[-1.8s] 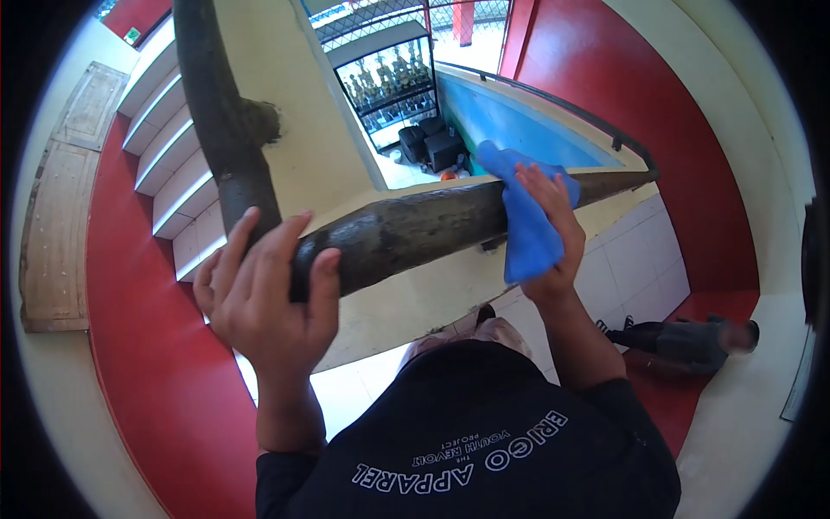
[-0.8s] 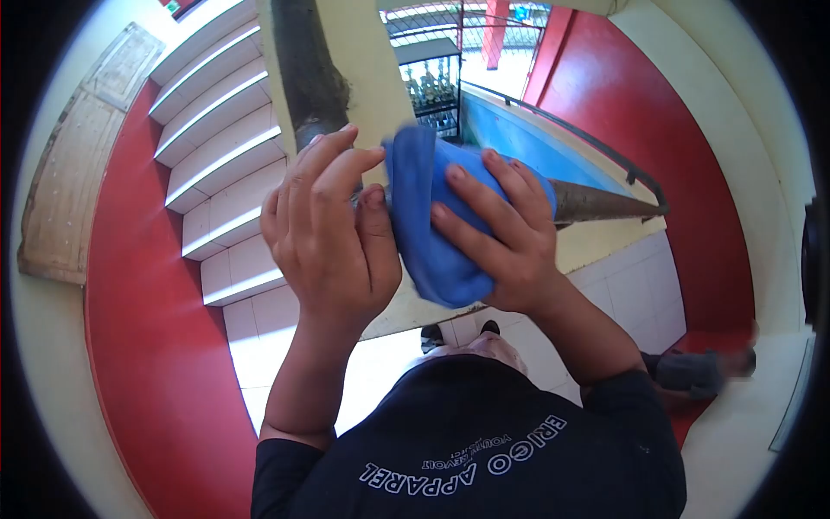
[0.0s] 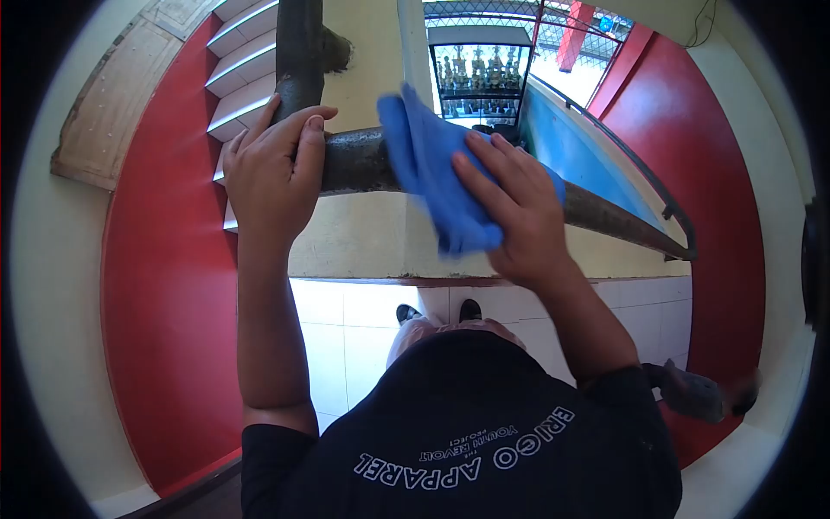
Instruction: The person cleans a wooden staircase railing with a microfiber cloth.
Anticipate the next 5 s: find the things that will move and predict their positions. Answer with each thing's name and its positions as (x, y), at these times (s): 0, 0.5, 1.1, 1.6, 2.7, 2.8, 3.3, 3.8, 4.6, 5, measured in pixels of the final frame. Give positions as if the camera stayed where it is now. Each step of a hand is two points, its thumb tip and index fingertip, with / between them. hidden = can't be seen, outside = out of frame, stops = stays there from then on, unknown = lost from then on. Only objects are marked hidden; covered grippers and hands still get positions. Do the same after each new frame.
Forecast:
blue microfiber cloth: (447, 175) (527, 198) (537, 235) (203, 281) (278, 217) (273, 218) (206, 240) (336, 136) (335, 150) (399, 277)
left hand: (312, 122)/(326, 115) (311, 120)/(319, 106) (502, 315)/(478, 221) (173, 293)/(205, 253) (270, 147)/(319, 126) (282, 155)/(320, 131) (202, 210)/(232, 196) (315, 129)/(318, 100) (326, 175)/(324, 90) (309, 300)/(311, 139)
right hand: (466, 216)/(456, 160) (500, 222)/(490, 196) (545, 291)/(565, 217) (453, 212)/(467, 137) (450, 186)/(485, 136) (448, 188)/(486, 138) (451, 194)/(489, 143) (581, 301)/(600, 260) (406, 299)/(491, 216) (425, 297)/(435, 261)

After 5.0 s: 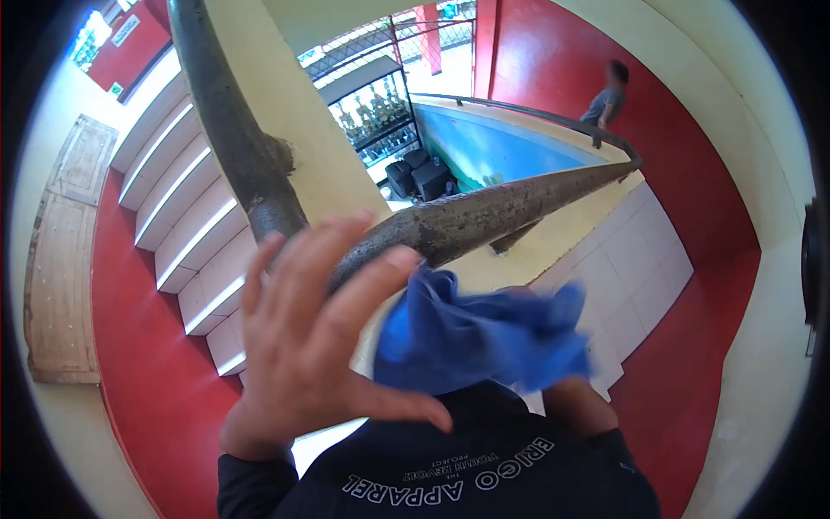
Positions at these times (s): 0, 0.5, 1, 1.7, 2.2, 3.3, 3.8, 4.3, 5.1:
blue microfiber cloth: (477, 335) (645, 246) (580, 165) (560, 236) (573, 244) (574, 173) (621, 172) (600, 166) (597, 164)
left hand: (446, 402)/(395, 258) (418, 305)/(382, 219) (418, 322)/(374, 217) (408, 344)/(365, 210) (410, 349)/(365, 208) (440, 330)/(376, 245) (425, 185)/(352, 166) (425, 181)/(357, 167) (388, 223)/(319, 195)
right hand: (514, 337)/(495, 305) (642, 256)/(636, 245) (582, 201)/(587, 179) (546, 230)/(545, 222) (558, 263)/(554, 247) (583, 191)/(575, 173) (628, 170)/(625, 172) (607, 183)/(607, 168) (605, 194)/(614, 175)

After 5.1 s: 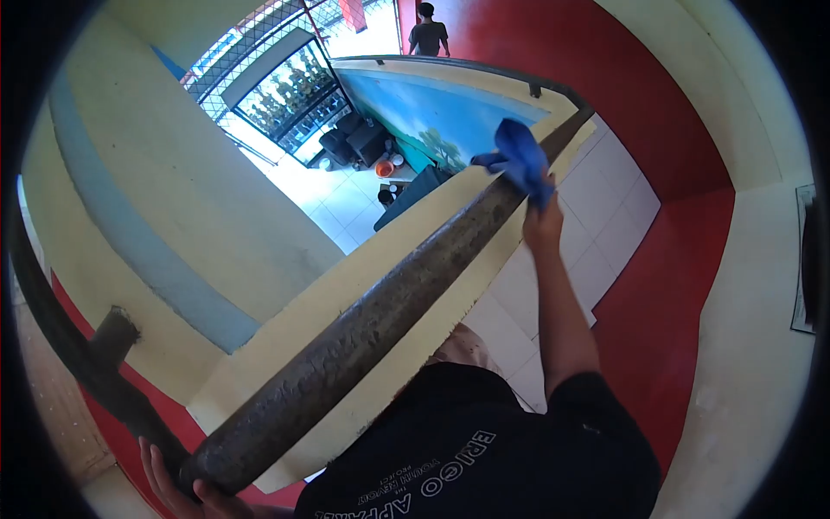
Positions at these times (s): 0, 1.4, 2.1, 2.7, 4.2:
blue microfiber cloth: (521, 158) (455, 293) (365, 352) outside (107, 414)
left hand: (191, 485)/(147, 447) (247, 517)/(200, 491) outside/(183, 496) outside (78, 399)/(62, 364)
right hand: (534, 200)/(547, 173) (482, 269)/(442, 246) (375, 390)/(370, 353) outside outside/(139, 454)

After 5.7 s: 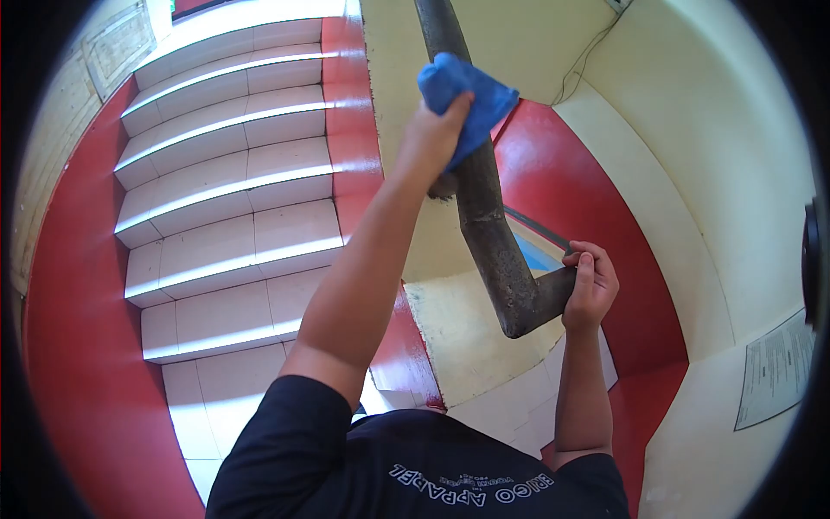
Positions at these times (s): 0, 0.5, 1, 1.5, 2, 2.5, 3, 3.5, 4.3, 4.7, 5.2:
blue microfiber cloth: (469, 104) (485, 141) (579, 352) (591, 355) (566, 280) (586, 265) (596, 289) (590, 262) (584, 263) (573, 321) (565, 325)
left hand: (473, 94)/(426, 77) (495, 171)/(463, 118) (548, 380)/(589, 336) (585, 414)/(626, 355) (557, 291)/(566, 262) (579, 339)/(587, 293) (575, 312)/(548, 252) (559, 286)/(525, 247) (557, 296)/(541, 250) (564, 294)/(543, 252) (555, 294)/(557, 265)
right hand: (585, 255)/(573, 245) (584, 256)/(573, 246) (619, 376)/(608, 307) (631, 357)/(605, 326) (556, 312)/(580, 281) (590, 288)/(598, 281) (586, 277)/(586, 265) (590, 267)/(588, 257) (589, 264)/(588, 253) (582, 314)/(578, 303) (565, 333)/(565, 311)

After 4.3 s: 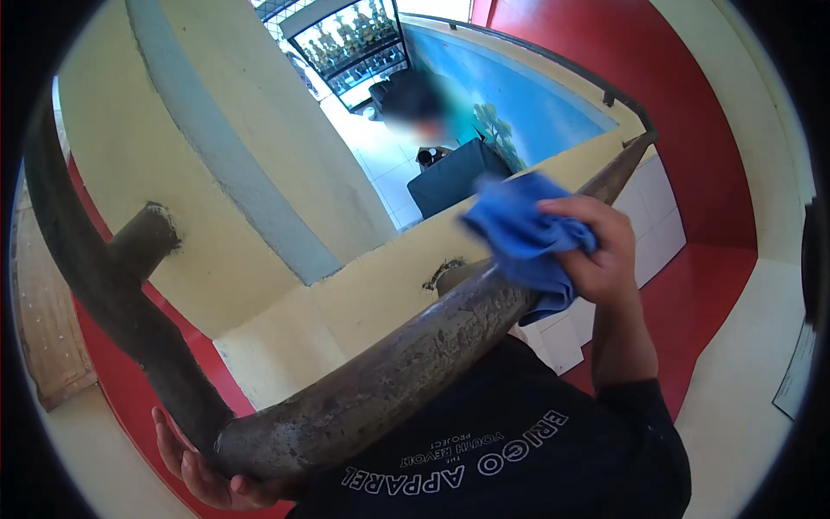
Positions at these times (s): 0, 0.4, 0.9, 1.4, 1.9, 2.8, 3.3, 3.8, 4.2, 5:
blue microfiber cloth: (527, 237) (525, 322) (440, 391) (569, 389) (690, 281) hidden hidden hidden (606, 207) (596, 224)
left hand: (226, 488)/(169, 450) (232, 492)/(175, 449) (233, 480)/(194, 471) (200, 449)/(195, 422) (187, 450)/(161, 405) unknown
right hand: (547, 237)/(543, 210) (544, 314)/(550, 277) (439, 404)/(447, 364) (599, 394)/(605, 360) (681, 311)/(696, 278) unknown

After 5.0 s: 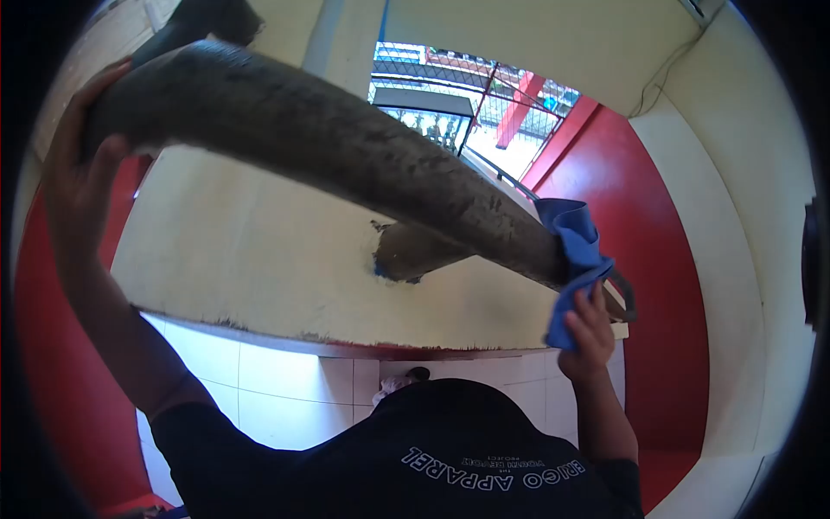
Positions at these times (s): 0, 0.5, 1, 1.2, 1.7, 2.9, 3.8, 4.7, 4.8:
blue microfiber cloth: (575, 262) (592, 359) (466, 299) (422, 233) (400, 200) (195, 78) (139, 51) (428, 292) (413, 333)
left hand: (121, 139)/(121, 69) (530, 457)/(497, 320) (410, 301)/(396, 258) (366, 155)/(326, 95) (453, 263)/(477, 180) (153, 38)/(143, 39) (129, 70)/(125, 63) (389, 324)/(373, 247) (293, 368)/(333, 258)
right hand: (568, 323)/(566, 311) (626, 346)/(643, 326) (542, 285)/(536, 240) (518, 165)/(518, 132) (520, 318)/(524, 122) (385, 252)/(375, 62) (401, 245)/(392, 62) (503, 281)/(488, 63) (480, 317)/(433, 198)

